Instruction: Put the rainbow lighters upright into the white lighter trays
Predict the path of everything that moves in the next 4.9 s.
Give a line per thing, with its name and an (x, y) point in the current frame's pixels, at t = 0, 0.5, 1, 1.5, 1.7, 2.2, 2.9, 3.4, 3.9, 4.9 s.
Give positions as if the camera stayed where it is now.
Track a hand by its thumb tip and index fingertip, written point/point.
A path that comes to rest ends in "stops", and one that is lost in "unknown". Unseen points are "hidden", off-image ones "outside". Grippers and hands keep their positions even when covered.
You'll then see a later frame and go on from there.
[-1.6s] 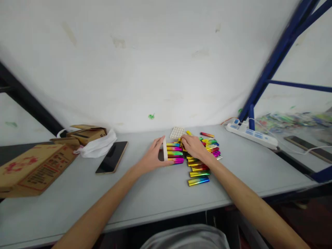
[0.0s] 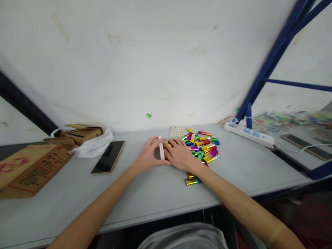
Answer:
white lighter tray: (161, 150) (157, 150) (155, 149) (151, 149) (149, 147) (150, 147) (151, 141) (160, 133) stops
pile of rainbow lighters: (199, 151) (196, 152) (195, 152) (195, 153) (195, 153) (195, 153) (190, 156) stops
left hand: (169, 164)/(166, 140) (165, 165)/(164, 144) (162, 163)/(160, 144) (159, 162)/(157, 144) (156, 158)/(152, 143) (156, 158)/(154, 143) (149, 149)/(150, 143) (159, 140)/(159, 137) stops
right hand: (166, 152)/(163, 146) (168, 152)/(166, 147) (167, 153)/(166, 145) (164, 154)/(165, 146) (165, 153)/(164, 145) (163, 157)/(164, 150) (178, 134)/(177, 131) (175, 139)/(172, 137) (174, 137)/(173, 136) (173, 136)/(172, 133)

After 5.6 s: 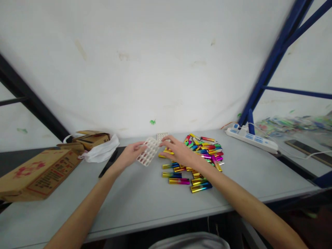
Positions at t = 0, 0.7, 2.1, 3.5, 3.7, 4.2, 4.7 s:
white lighter tray: (148, 151) (166, 158) (204, 139) (180, 143) (176, 143) (190, 145) (207, 172)
pile of rainbow lighters: (196, 160) (196, 160) (196, 159) (171, 162) (169, 165) (165, 165) (165, 164)
left hand: (151, 146)/(151, 145) (164, 153)/(164, 153) (211, 182)/(211, 164) (164, 176)/(171, 166) (159, 169)/(166, 161) (155, 163)/(159, 158) (178, 163)/(181, 156)
right hand: (161, 153)/(159, 147) (183, 147)/(183, 148) (205, 142)/(206, 135) (179, 149)/(184, 140) (175, 149)/(180, 139) (190, 152)/(190, 139) (209, 183)/(202, 163)

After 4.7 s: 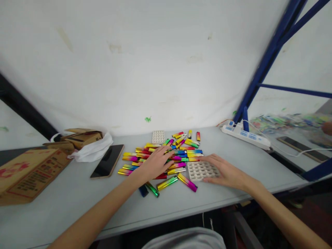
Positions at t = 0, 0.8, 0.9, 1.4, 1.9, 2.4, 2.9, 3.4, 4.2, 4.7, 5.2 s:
white lighter tray: (202, 170) (191, 160) (190, 158) (185, 154) (180, 151) (183, 153) stops
magenta and gold lighter: hidden (163, 150) (162, 149) (160, 146) (156, 144) (155, 147) (154, 149) (154, 150) (171, 140) (187, 142) (191, 144)
left hand: (174, 161)/(177, 154) (168, 152)/(169, 148) (166, 151)/(167, 145) (164, 147)/(164, 143) (160, 145)/(159, 142) (155, 138)/(158, 149) (155, 142)/(156, 152) (156, 144)/(156, 152) (176, 142)/(175, 140) (190, 143)/(190, 138) (194, 144)/(194, 139)
right hand: (204, 181)/(198, 161) (193, 169)/(190, 153) (191, 167)/(188, 151) (186, 164)/(183, 149) (178, 161)/(178, 148) (188, 130)/(186, 134) (190, 134)/(188, 140) (184, 142)/(185, 145) (188, 161)/(185, 145) (192, 163)/(191, 150) (190, 161)/(196, 156)

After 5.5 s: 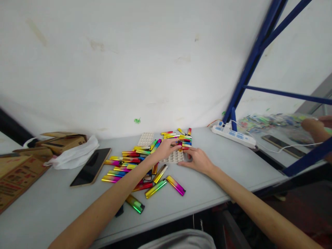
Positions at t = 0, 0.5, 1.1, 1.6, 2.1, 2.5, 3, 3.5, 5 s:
red and gold lighter: (167, 133) (167, 133) (165, 126) (155, 151) (154, 154) (154, 154) (170, 150) (178, 147) (179, 148)
left hand: (184, 147)/(184, 146) (166, 130)/(167, 131) (165, 129)/(168, 128) (157, 143)/(157, 156) (157, 148)/(156, 158) (158, 146)/(157, 158) (175, 145)/(174, 145) (181, 146)/(181, 144) (174, 133)/(174, 133)

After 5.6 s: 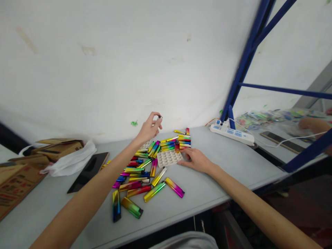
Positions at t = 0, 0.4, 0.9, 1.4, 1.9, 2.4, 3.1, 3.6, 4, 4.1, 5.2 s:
silver and gold lighter: (158, 121) (146, 159) (144, 162) (163, 154) (177, 149) stops
silver and gold lighter: (178, 131) (178, 131) (178, 131) (178, 131) (178, 131) (178, 131) (178, 131) (174, 133) (170, 134) (161, 147) (156, 157)
left hand: (163, 120)/(162, 118) (149, 150)/(146, 166) (149, 155)/(147, 166) (170, 156)/(169, 154) (181, 149)/(182, 150) (181, 149)/(182, 150) (174, 129)/(177, 128) unknown

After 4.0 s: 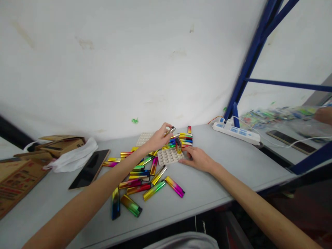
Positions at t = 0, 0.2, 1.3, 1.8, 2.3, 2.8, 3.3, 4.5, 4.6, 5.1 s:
silver and gold lighter: (170, 131) (161, 144) (156, 155) (178, 151) stops
red and gold lighter: (189, 129) (189, 129) (189, 129) (189, 129) (189, 129) (189, 129) (192, 127) (152, 153) (152, 155) (155, 158)
left hand: (173, 134)/(174, 129) (166, 145)/(167, 147) (161, 147)/(162, 152) (180, 151)/(181, 149) (181, 151)/(181, 152) (178, 131)/(180, 131) (198, 125)/(196, 122) (156, 146)/(153, 159) (155, 148)/(153, 160) (160, 149)/(162, 159)
right hand: (179, 160)/(182, 154) (178, 160)/(183, 156) (178, 162)/(182, 159) (178, 162)/(181, 157) (179, 161)/(181, 156) (179, 161)/(182, 157) (179, 161)/(183, 157) (178, 162)/(185, 161) stops

